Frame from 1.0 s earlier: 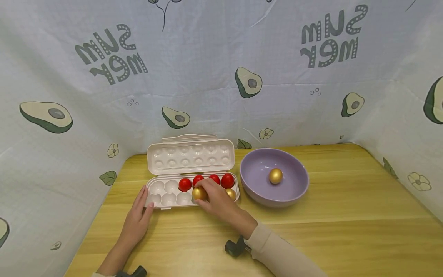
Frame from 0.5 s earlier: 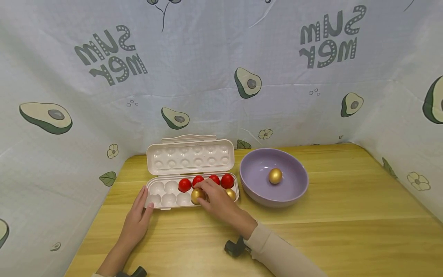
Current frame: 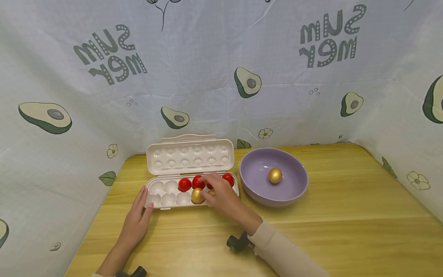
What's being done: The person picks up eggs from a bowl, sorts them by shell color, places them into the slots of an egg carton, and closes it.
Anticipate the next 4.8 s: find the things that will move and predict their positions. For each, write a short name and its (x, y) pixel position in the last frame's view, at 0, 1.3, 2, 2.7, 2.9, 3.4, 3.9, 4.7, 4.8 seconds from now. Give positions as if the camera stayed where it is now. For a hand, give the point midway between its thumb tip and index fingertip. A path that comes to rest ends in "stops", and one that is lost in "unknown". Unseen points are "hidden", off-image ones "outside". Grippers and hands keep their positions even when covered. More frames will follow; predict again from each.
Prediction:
right hand: (207, 187) (238, 161) (255, 157) (270, 153) (274, 152) (279, 159) (279, 164) (279, 170) (278, 171)

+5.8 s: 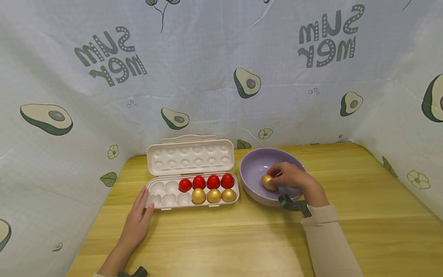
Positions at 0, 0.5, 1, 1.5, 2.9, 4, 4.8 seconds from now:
golden egg: (269, 182) (269, 182) (268, 182) (268, 179) (253, 169) (238, 168) (217, 171)
right hand: (278, 182) (277, 182) (277, 183) (276, 181) (261, 171) (246, 170) (225, 171)

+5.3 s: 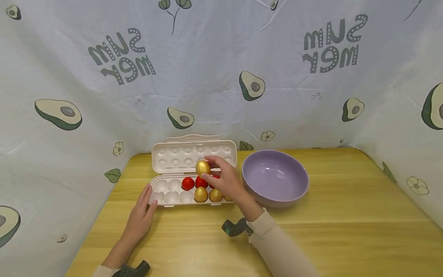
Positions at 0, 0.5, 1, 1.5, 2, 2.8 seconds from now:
golden egg: (203, 168) (195, 178) (194, 180) (193, 181) (191, 184) (188, 194)
right hand: (210, 169) (200, 178) (200, 181) (199, 183) (196, 185) (191, 196)

